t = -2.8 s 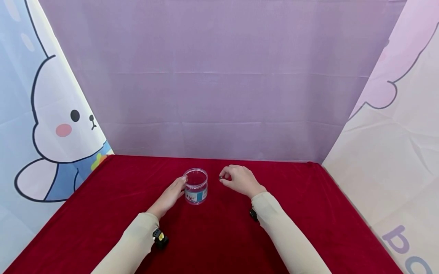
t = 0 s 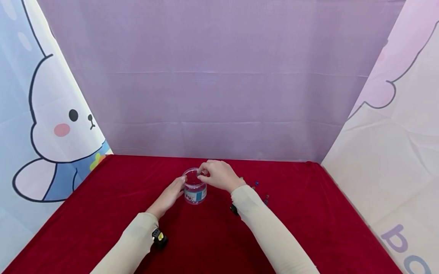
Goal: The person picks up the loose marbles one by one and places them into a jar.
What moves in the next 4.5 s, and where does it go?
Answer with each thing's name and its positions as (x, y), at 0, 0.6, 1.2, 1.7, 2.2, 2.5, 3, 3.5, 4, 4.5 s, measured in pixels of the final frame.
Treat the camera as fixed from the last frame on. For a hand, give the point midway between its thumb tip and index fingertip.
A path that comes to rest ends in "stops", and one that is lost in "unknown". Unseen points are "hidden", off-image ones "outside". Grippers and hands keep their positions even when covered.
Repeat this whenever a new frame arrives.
right hand: (197, 178) (197, 178) (201, 178) (205, 178) (212, 180) (216, 181) (225, 185) (232, 189) (242, 191) (252, 194)

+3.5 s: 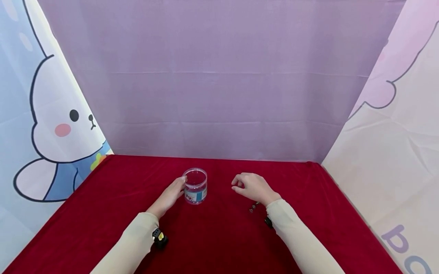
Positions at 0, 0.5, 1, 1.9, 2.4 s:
right hand: (232, 189) (242, 191) (252, 194) (258, 199) (257, 198)

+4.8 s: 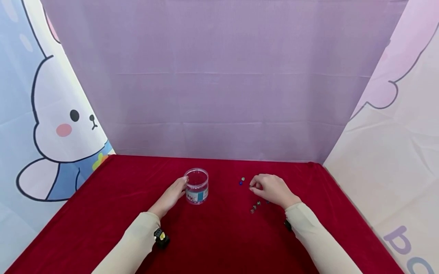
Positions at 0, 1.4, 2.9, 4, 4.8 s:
dark glass marble: (250, 187) (225, 173) (204, 170) hidden hidden
right hand: (250, 190) (225, 176) (202, 173) (201, 175) (207, 176)

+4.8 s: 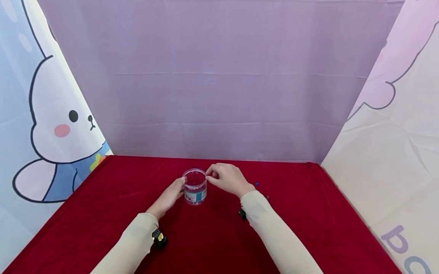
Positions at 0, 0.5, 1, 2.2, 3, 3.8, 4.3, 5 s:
right hand: (205, 178) (210, 182) (217, 186) (240, 191) (255, 193) (264, 200) (266, 202) (266, 204)

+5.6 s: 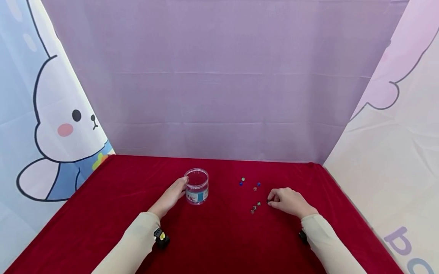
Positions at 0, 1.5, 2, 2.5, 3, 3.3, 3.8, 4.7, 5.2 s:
bluish glass marble: (268, 201) (264, 191) (258, 188) (250, 185) (242, 182) (238, 180) (231, 178) (221, 176) (215, 176)
right hand: (269, 203) (264, 194) (258, 191) (250, 188) (242, 185) (237, 183) (230, 181) (220, 179) (214, 179)

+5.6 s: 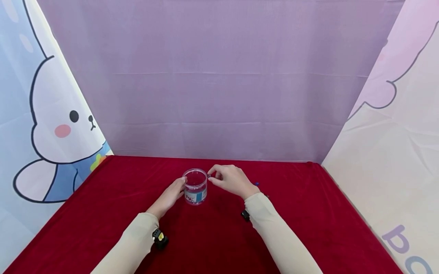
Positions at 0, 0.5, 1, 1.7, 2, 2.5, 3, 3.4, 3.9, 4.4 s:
right hand: (207, 179) (203, 179) (201, 179) (200, 179) (202, 180) (206, 181) (213, 185) (220, 187) (230, 191) (238, 195)

